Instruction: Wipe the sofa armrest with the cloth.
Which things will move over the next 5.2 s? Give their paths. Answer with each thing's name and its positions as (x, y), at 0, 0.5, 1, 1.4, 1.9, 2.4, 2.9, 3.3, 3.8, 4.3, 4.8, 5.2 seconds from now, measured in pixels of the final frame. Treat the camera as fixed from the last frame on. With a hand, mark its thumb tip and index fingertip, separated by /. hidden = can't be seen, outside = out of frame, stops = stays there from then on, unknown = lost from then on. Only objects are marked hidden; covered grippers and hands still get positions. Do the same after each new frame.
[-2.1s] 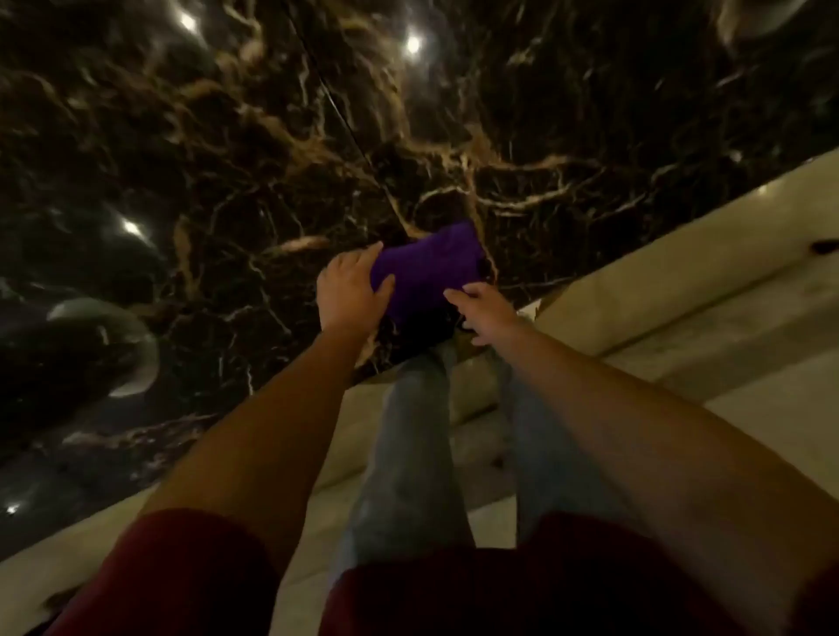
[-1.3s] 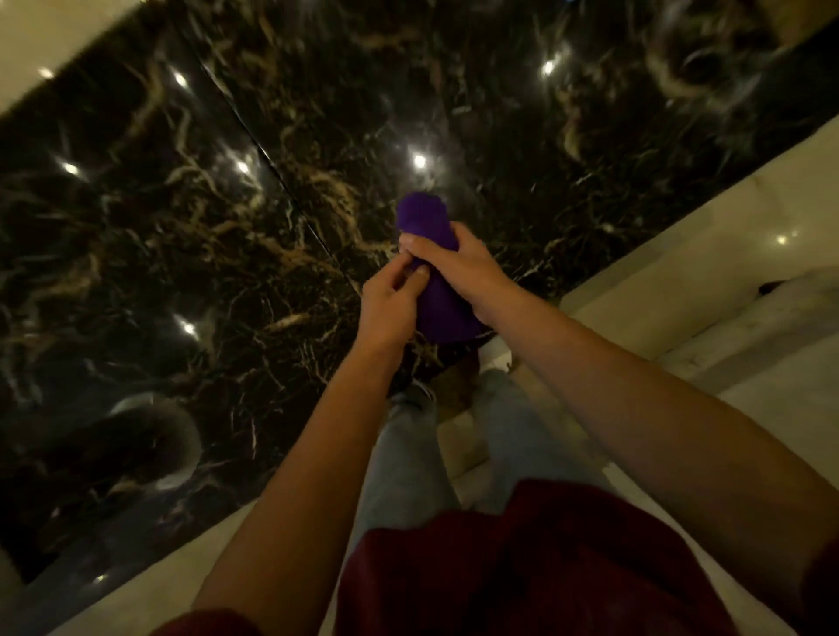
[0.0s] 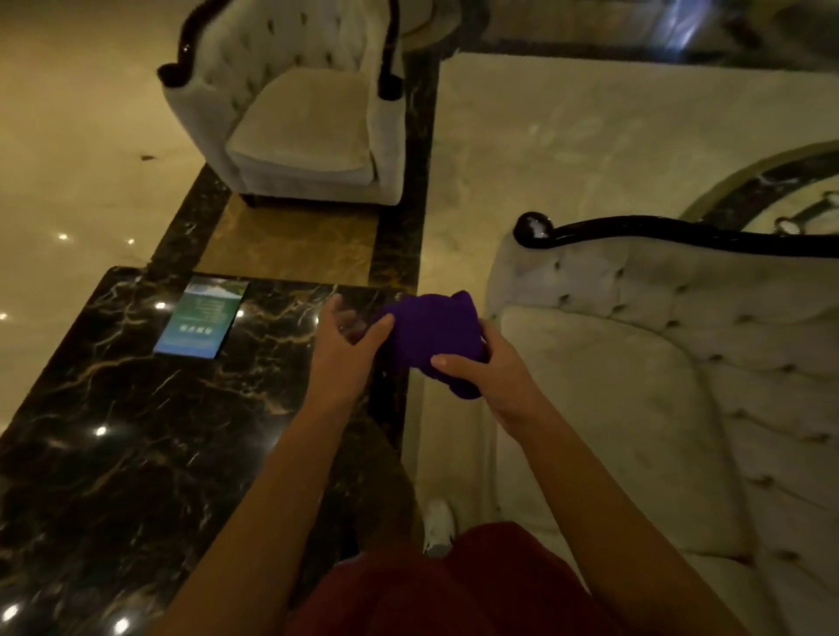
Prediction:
purple cloth: (435, 336) (485, 245) (515, 186) (542, 187) (541, 203) (541, 213) (540, 209) (535, 212) (579, 214) (553, 215) (618, 206) (576, 213)
left hand: (387, 315)/(344, 294) (477, 199)/(493, 229) (511, 185)/(519, 181) (525, 170)/(534, 189) (508, 237)/(496, 220) (517, 249)/(510, 229) (516, 251)/(508, 236) (515, 252)/(511, 235) (523, 246)/(522, 224) (532, 239)/(527, 219) (558, 238)/(547, 225) (554, 241)/(544, 226)
right hand: (432, 361)/(453, 320) (491, 241)/(493, 198) (518, 165)/(532, 164) (541, 180)/(552, 176) (541, 197)/(552, 198) (543, 214)/(546, 210) (530, 211)/(541, 201) (530, 209)/(534, 208) (569, 214)/(577, 219) (547, 210)/(551, 215) (618, 204)/(621, 211) (587, 205)/(586, 210)

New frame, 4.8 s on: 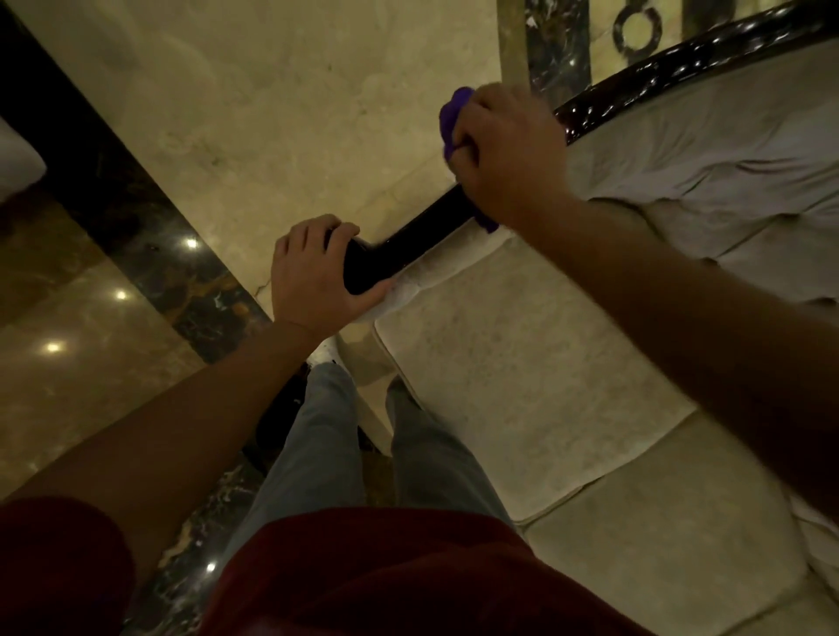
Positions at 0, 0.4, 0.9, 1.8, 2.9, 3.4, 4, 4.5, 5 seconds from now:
purple cloth: (464, 138) (391, 217) (499, 119) (528, 91) (637, 161) (618, 147) (721, 13) (618, 55) outside
left hand: (389, 275)/(348, 234) (386, 275)/(343, 237) (387, 276)/(344, 238) (390, 262)/(345, 230) (623, 134)/(618, 122) (584, 97)/(578, 94) (519, 124)/(507, 117) (530, 110)/(514, 112) (551, 111)/(508, 123)
right hand: (465, 142)/(474, 138) (402, 190)/(402, 182) (491, 110)/(486, 116) (564, 22)/(579, 49) (663, 164)/(732, 109) (604, 172)/(655, 94) (700, 27)/(723, 1) (595, 75)/(619, 48) (735, 2)/outside

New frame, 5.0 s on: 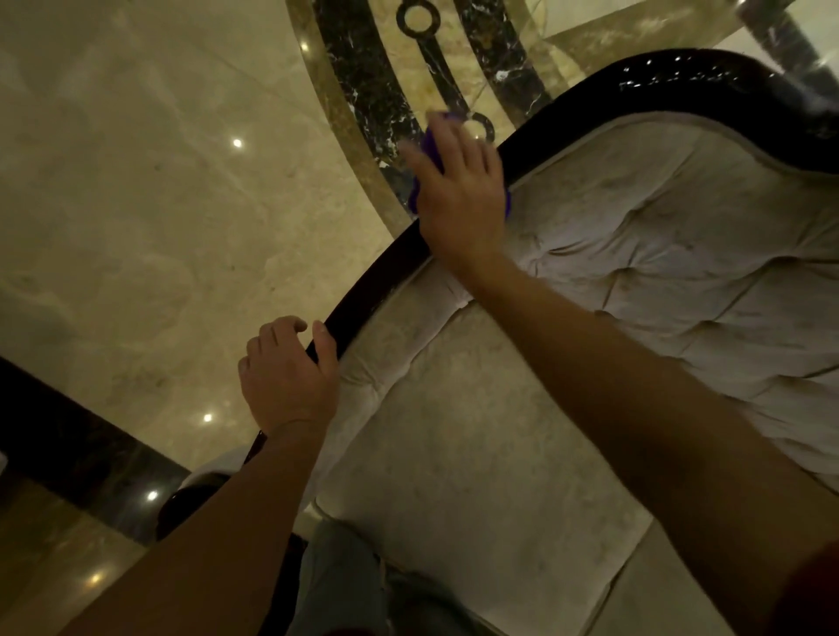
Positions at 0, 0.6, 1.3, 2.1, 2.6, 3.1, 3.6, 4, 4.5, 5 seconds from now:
purple cloth: (443, 164) (444, 162) (671, 27) outside (718, 43) (749, 71) (743, 50) (771, 82) hidden hidden
left hand: (317, 327)/(302, 335) (357, 280)/(360, 281) (575, 91)/(550, 102) (580, 86)/(541, 113) (582, 84)/(549, 104) (575, 86)/(543, 111) (579, 87)/(545, 110) (580, 87)/(543, 110) (582, 88)/(547, 110) (583, 90)/(564, 58)
right hand: (428, 185)/(416, 143) (437, 168)/(437, 157) (680, 21)/(684, 11) outside (731, 22)/(730, 26) (771, 31)/(763, 42) (756, 25)/(756, 29) (787, 53)/(793, 64) outside outside

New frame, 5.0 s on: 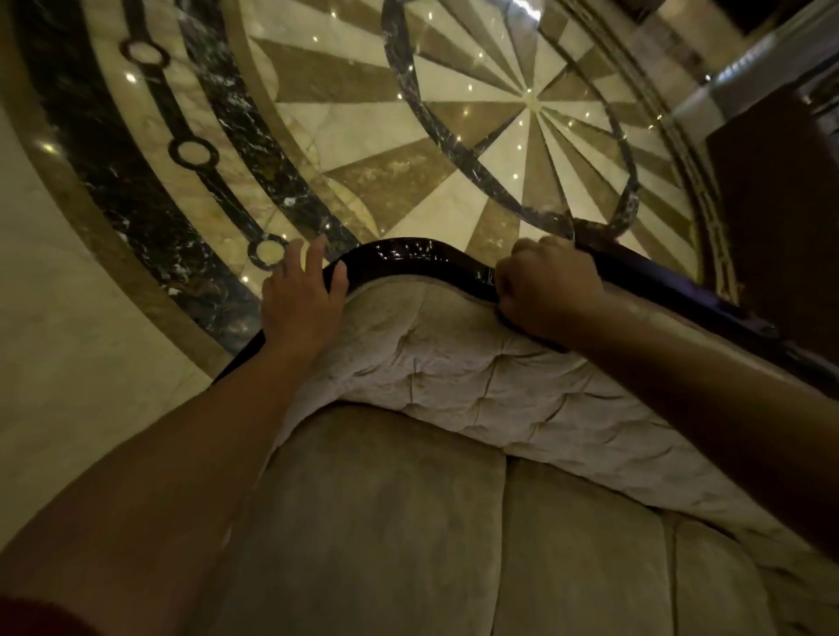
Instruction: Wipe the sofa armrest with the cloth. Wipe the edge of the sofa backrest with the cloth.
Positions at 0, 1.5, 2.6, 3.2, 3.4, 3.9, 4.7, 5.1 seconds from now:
left hand: (338, 268)/(320, 242) outside outside outside outside outside outside outside
right hand: (502, 289)/(502, 287) outside outside outside outside outside outside outside

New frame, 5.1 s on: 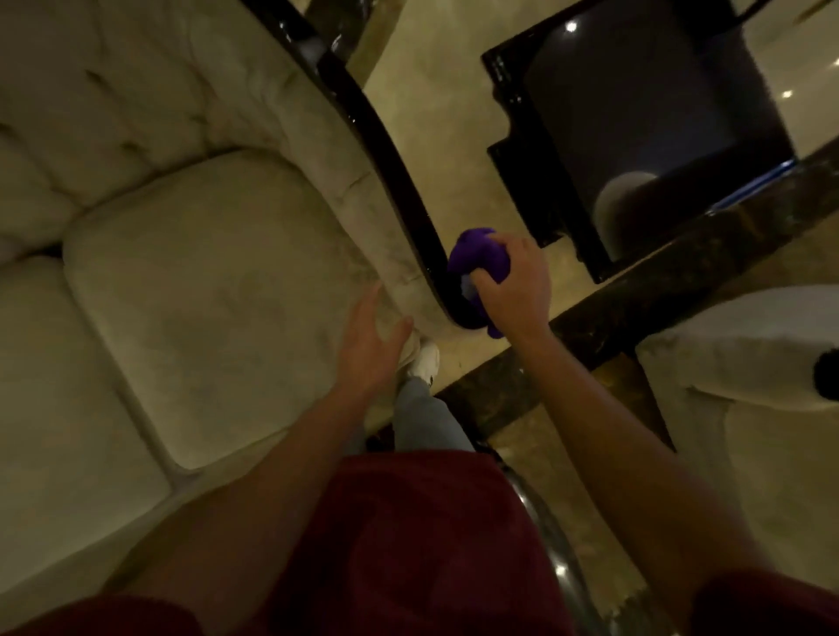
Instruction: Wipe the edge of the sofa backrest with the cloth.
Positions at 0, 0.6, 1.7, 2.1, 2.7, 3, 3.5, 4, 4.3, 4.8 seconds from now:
purple cloth: (481, 265) (464, 271) (348, 111) (295, 37) outside outside outside outside outside outside
left hand: (409, 316)/(378, 281) (377, 228)/(369, 221) (298, 123)/(276, 96) (252, 102)/(236, 59) (250, 99)/(227, 48) outside outside outside outside outside
right hand: (472, 272)/(488, 245) (451, 292)/(470, 259) (328, 123)/(341, 79) (281, 54)/outside outside outside outside outside outside outside

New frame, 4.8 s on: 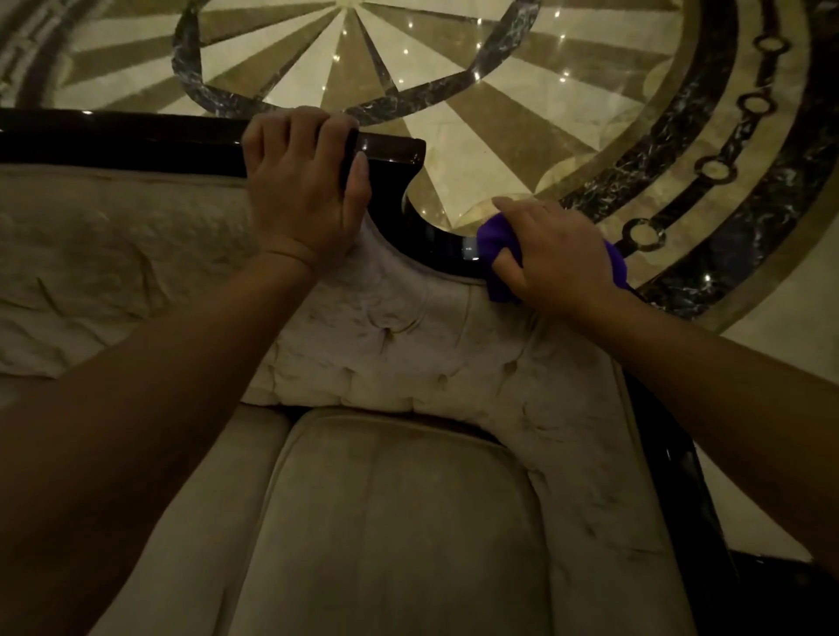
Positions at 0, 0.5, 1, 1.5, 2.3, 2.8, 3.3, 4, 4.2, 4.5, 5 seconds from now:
purple cloth: (522, 252) (479, 249) (412, 205) (546, 278) (508, 263) (629, 351) (510, 259) (500, 262) (561, 280) (644, 419) outside
left hand: (356, 149)/(337, 123) (356, 147)/(340, 121) (358, 146)/(342, 125) (359, 147)/(336, 126) (359, 147)/(337, 123) (362, 147)/(336, 119) (359, 150)/(333, 124) (360, 166)/(337, 117) (372, 230)/(340, 156) (422, 436)/(399, 382) outside
right hand: (498, 248)/(504, 203) (435, 233)/(440, 212) (433, 127)/(404, 138) (538, 270)/(558, 245) (466, 219)/(479, 223) (674, 304)/(657, 316) (468, 205)/(486, 227) (492, 217)/(512, 223) (549, 255)/(591, 239) (631, 420)/(698, 397) outside

